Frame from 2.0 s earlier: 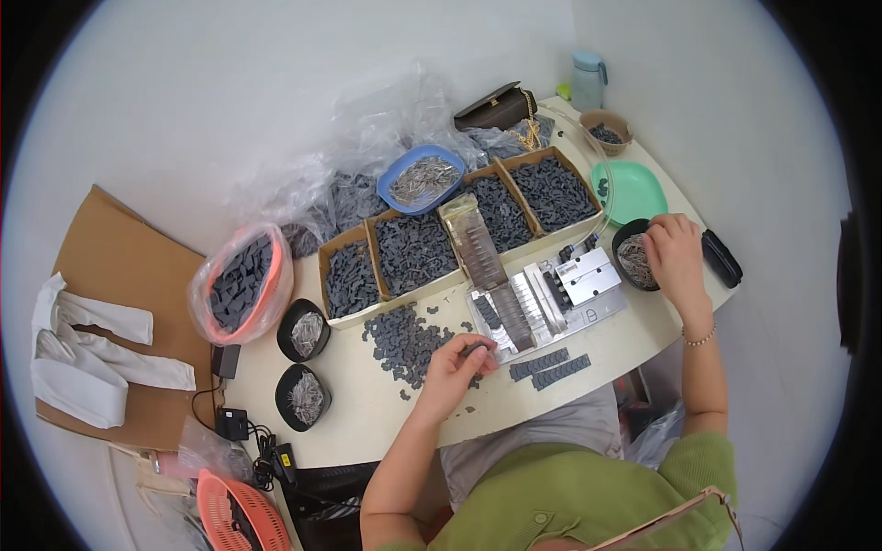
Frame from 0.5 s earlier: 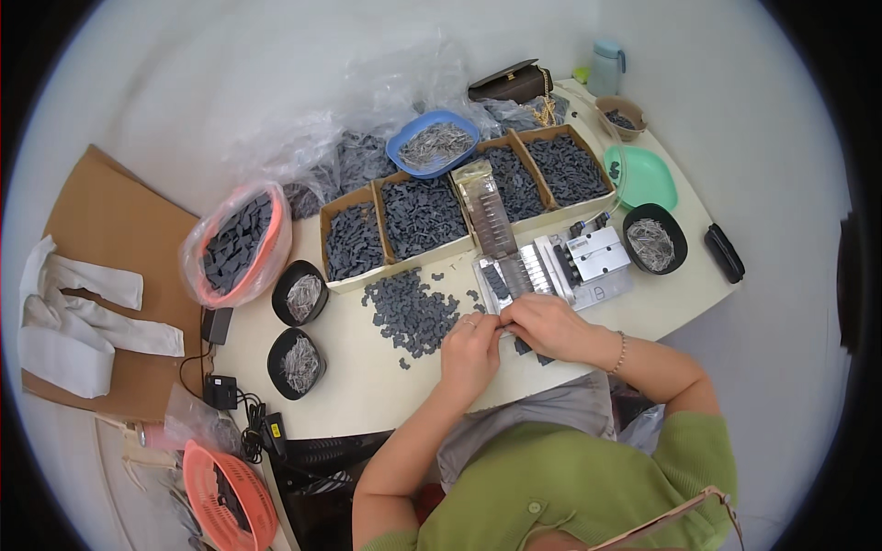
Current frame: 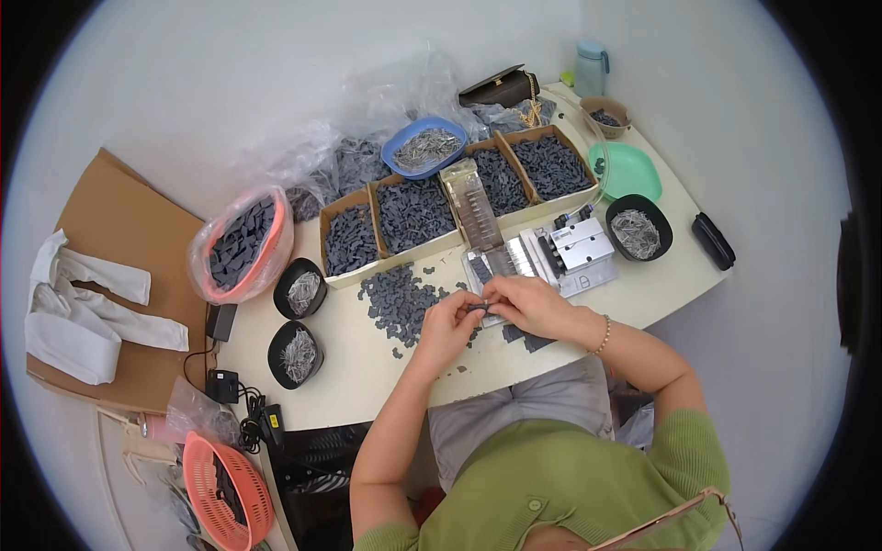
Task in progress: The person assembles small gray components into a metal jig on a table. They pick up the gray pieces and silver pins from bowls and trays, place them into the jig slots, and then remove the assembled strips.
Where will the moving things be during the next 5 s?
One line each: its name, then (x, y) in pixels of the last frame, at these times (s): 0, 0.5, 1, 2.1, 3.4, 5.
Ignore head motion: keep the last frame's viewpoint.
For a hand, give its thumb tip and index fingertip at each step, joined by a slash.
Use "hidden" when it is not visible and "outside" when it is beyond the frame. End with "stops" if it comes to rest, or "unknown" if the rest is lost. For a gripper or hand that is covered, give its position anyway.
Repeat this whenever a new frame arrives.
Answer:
short gray link strip: (478, 306) (485, 321) (477, 323) (456, 322) (478, 325) (492, 300)
left hand: (481, 315)/(479, 304) (486, 324)/(483, 314) (485, 316)/(481, 310) (470, 314)/(463, 307) (486, 329)/(479, 309) (496, 302)/(491, 294)
right hand: (494, 310)/(491, 296) (497, 320)/(491, 309) (507, 303)/(501, 293) (508, 298)/(496, 286) (507, 294)/(507, 287) (521, 301)/(516, 283)

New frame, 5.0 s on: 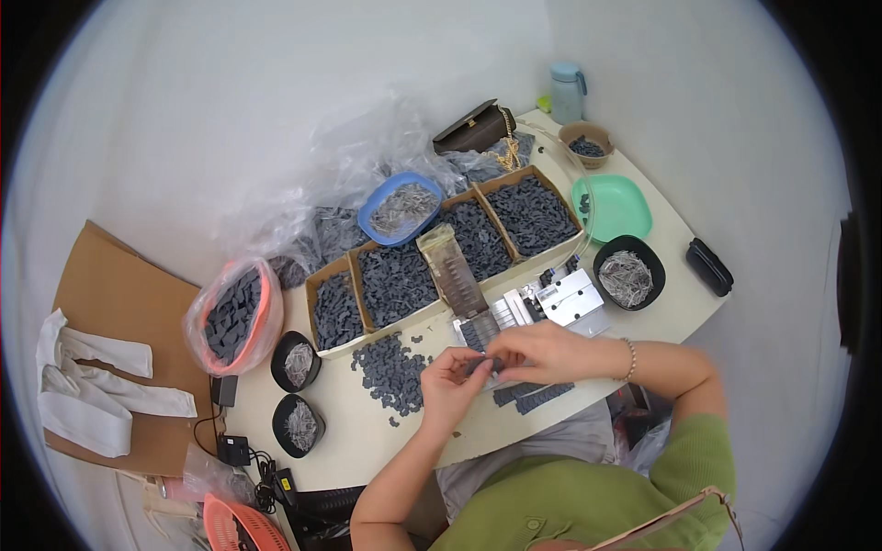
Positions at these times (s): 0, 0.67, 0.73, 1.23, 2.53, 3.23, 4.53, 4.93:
left hand: (485, 364)/(480, 357) (482, 383)/(489, 365) (482, 386)/(489, 366) (505, 408)/(491, 373) (322, 364)/(316, 350) (303, 355)/(300, 360) (486, 389)/(478, 361) (490, 388)/(481, 359)
right hand: (508, 368)/(501, 350) (565, 203)/(559, 194) (547, 216)/(542, 207) (490, 243)/(491, 242) (503, 392)/(488, 351) (419, 211)/(416, 205) (493, 352)/(483, 342) (512, 345)/(496, 337)

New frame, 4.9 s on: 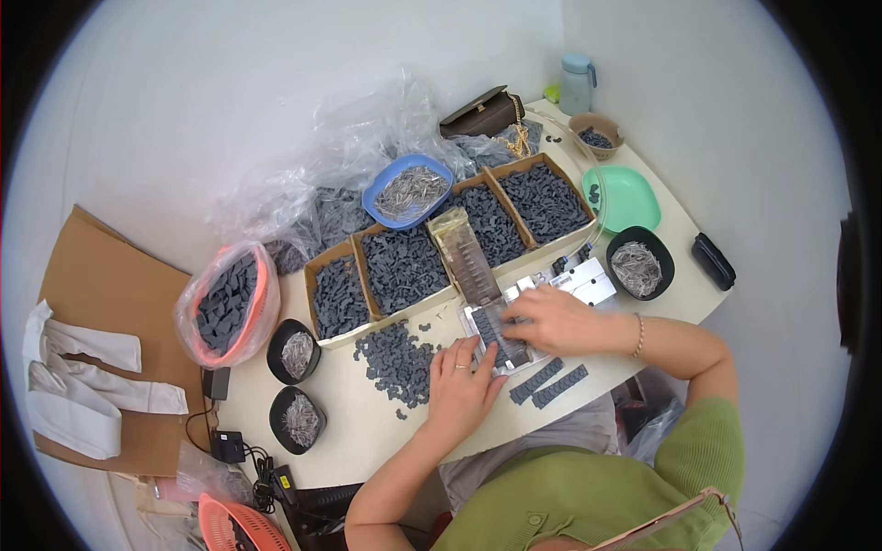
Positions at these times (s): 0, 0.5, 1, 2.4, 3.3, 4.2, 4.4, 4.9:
hinged metal jig lid: (466, 256) (492, 315) (502, 335) (466, 255) stops
left hand: (499, 378)/(491, 347) (459, 361)/(447, 334) (450, 374)/(440, 352) (232, 277)/(229, 279) (461, 345)/(461, 333) (409, 293)/(405, 286) (418, 286)/(413, 282) (487, 350)/(484, 341)
right hand: (524, 333)/(508, 325) (490, 296)/(474, 266) (528, 393)/(509, 380) (543, 211)/(540, 204) (511, 339)/(508, 333) (521, 373)/(514, 364) (518, 342)/(511, 339) (489, 223)/(490, 225)

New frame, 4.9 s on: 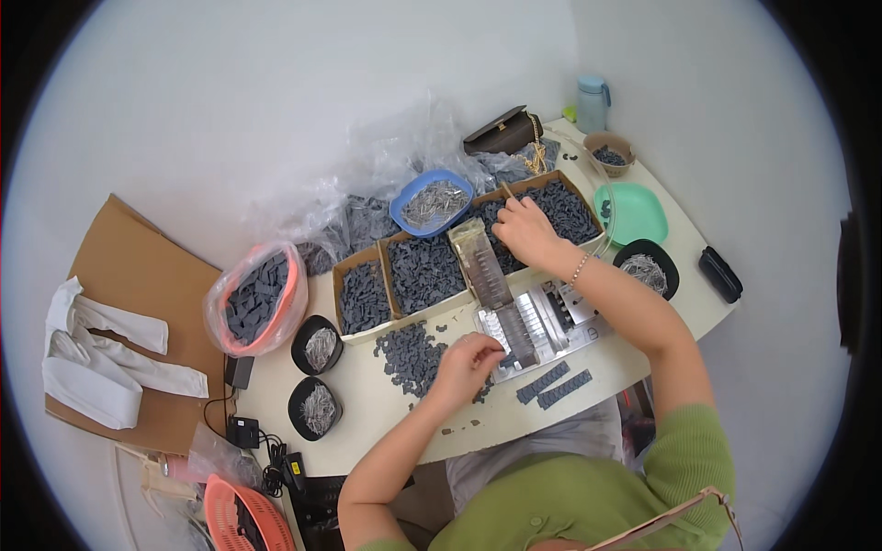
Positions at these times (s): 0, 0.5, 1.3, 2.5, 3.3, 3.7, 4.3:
left hand: (498, 353)/(496, 345) (504, 358)/(503, 349) (440, 343)/(446, 337) (455, 356)/(463, 346) (506, 352)/(497, 336) (445, 370)/(447, 363) (486, 334)/(485, 329)
right hand: (506, 235)/(507, 237) (504, 239)/(503, 236) (515, 374)/(509, 349) (492, 327)/(489, 320) (500, 326)/(498, 320) (449, 353)/(442, 339) (509, 314)/(505, 305)

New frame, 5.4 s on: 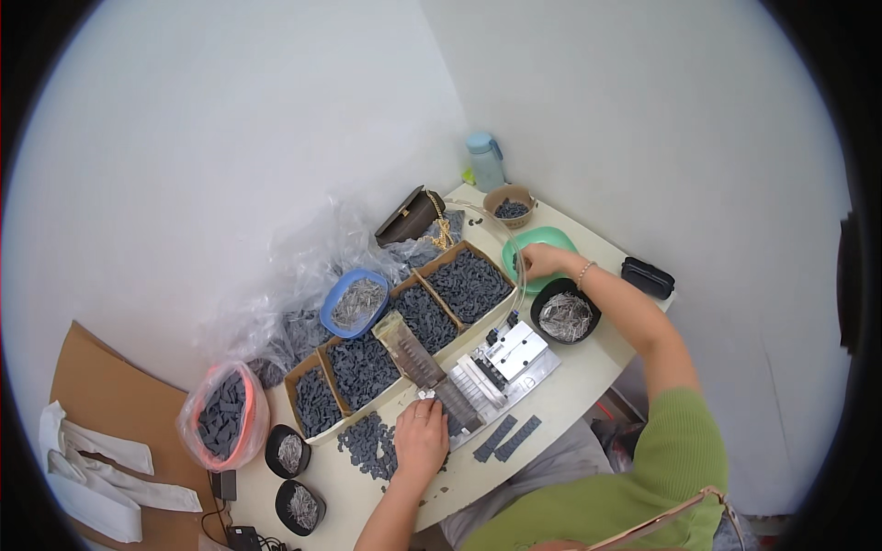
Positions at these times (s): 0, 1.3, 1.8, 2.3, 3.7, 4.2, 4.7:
left hand: (445, 418)/(439, 403) (288, 513)/(286, 515) (454, 431)/(450, 428) (478, 441)/(469, 419) (290, 454)/(289, 454) (421, 428)/(419, 424) (461, 415)/(456, 411)
right hand: (525, 277)/(524, 269) (492, 351)/(486, 343) (561, 313)/(561, 309) (515, 357)/(511, 352) (381, 309)/(382, 300) (373, 313)/(374, 304) (373, 292)/(374, 288)

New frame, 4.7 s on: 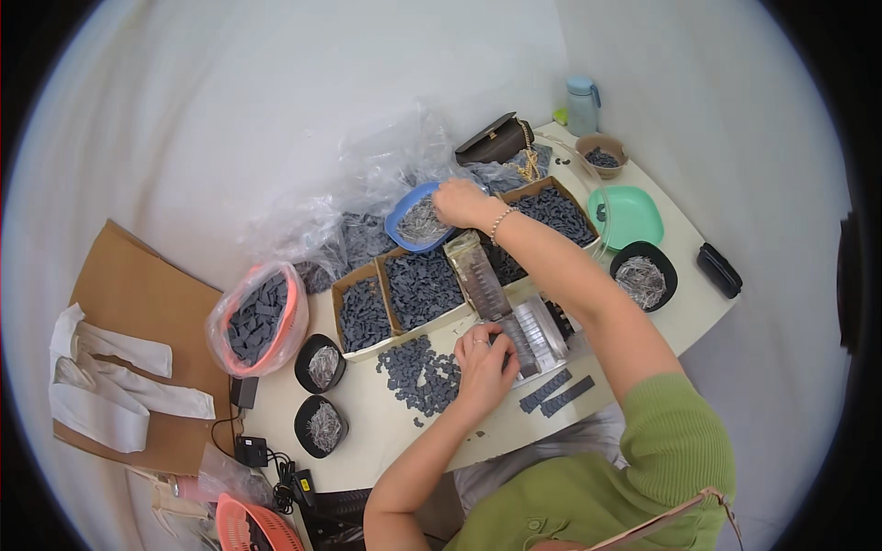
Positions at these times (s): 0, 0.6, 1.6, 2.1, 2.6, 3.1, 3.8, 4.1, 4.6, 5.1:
hinged metal jig lid: (477, 277) (477, 277) (477, 277) (477, 277) (477, 277) (477, 277) (477, 277) (477, 277) (479, 281) (512, 347)
left hand: (512, 358)/(509, 353) (349, 364)/(344, 361) (539, 391)/(518, 355) (524, 376)/(501, 335) (519, 380)/(505, 343) (501, 377)/(510, 350) (495, 364)/(489, 333) (509, 362)/(502, 330) (475, 352)/(470, 329) (456, 347)/(451, 331)
right hand: (443, 210)/(445, 207) (508, 331)/(510, 323) (531, 336)/(512, 319) (536, 346)/(512, 330) (543, 362)/(524, 345) (544, 349)/(521, 342) (511, 341)/(511, 330) (511, 326)/(511, 320) (471, 268)/(464, 232) (538, 403)/(522, 392)

